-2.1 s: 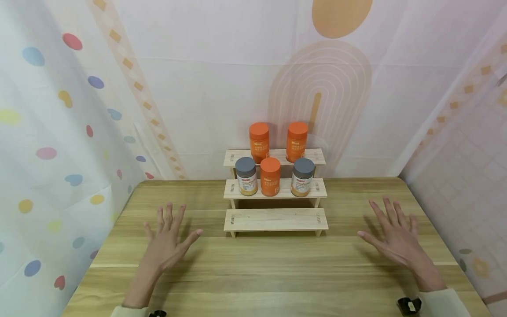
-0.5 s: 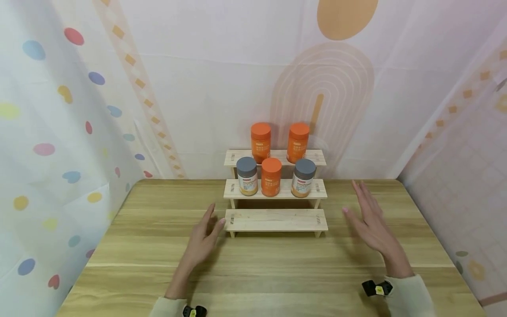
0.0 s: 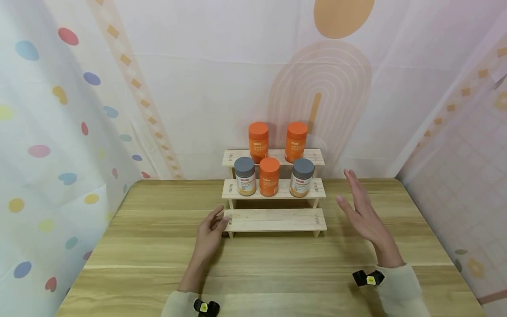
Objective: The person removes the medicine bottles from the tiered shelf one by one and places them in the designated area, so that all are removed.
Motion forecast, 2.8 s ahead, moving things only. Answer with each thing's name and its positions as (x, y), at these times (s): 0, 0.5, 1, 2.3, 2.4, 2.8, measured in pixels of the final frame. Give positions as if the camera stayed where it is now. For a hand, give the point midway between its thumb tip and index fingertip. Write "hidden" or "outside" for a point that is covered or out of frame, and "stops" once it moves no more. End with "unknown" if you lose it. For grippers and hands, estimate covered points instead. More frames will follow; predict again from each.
right hand: (328, 182) (322, 180) (317, 172) (297, 144) (296, 141) (289, 134)

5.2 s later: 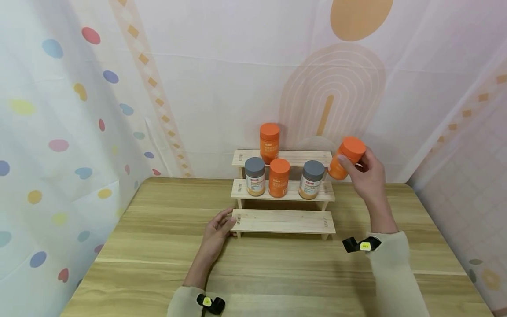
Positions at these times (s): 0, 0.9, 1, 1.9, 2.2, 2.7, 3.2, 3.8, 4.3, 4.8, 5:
orange medicine bottle: (347, 158) (359, 181) (358, 183) (358, 200) (356, 203) stops
right hand: (329, 150) (341, 175) (341, 178) (343, 194) (341, 195) (342, 197) (346, 191) (355, 180) (350, 176) (330, 175) (324, 172)

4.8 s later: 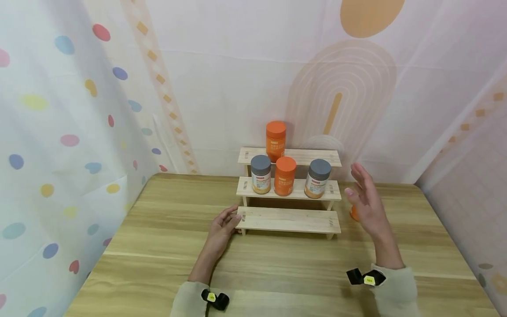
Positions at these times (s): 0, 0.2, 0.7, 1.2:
right hand: (337, 174) (330, 171) (313, 155) (295, 144)

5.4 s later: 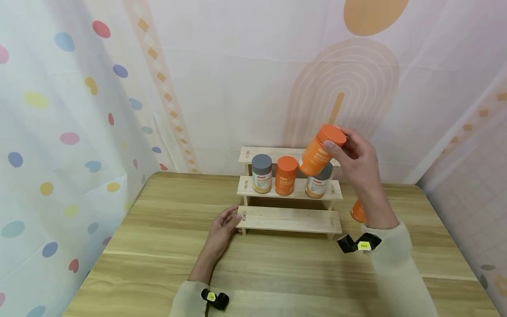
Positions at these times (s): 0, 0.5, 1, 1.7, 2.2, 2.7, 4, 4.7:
orange medicine bottle: (322, 151) (335, 166) (350, 176) (363, 185) (380, 185) (399, 186) (394, 207) (391, 209)
right hand: (315, 137) (329, 155) (343, 166) (354, 176) (374, 176) (392, 179) (386, 198) (380, 199)

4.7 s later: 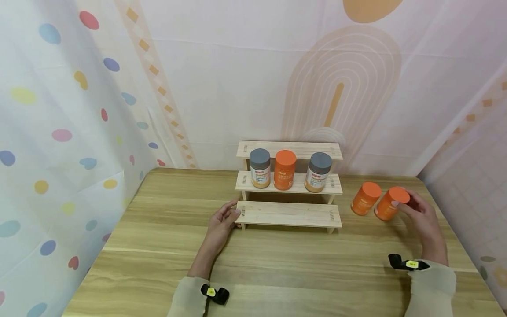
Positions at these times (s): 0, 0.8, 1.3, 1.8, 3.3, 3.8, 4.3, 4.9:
right hand: (380, 192) (385, 188) (394, 178) (382, 175) (334, 176) (321, 176) (313, 168) (305, 164)

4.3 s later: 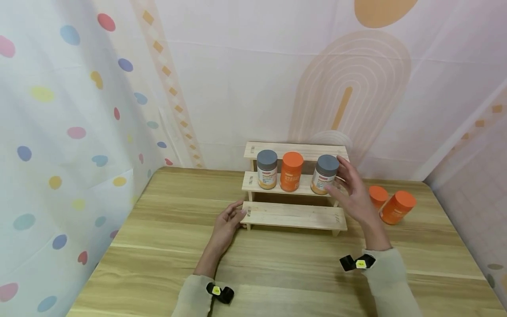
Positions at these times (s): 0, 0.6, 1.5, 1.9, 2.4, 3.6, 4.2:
white medicine bottle with gray cap: (324, 175) (325, 175) (339, 182) (351, 185) (367, 187) (377, 211) (375, 222)
right hand: (319, 170) (311, 166) (328, 172) (340, 175) (357, 178) (365, 203) (362, 214)

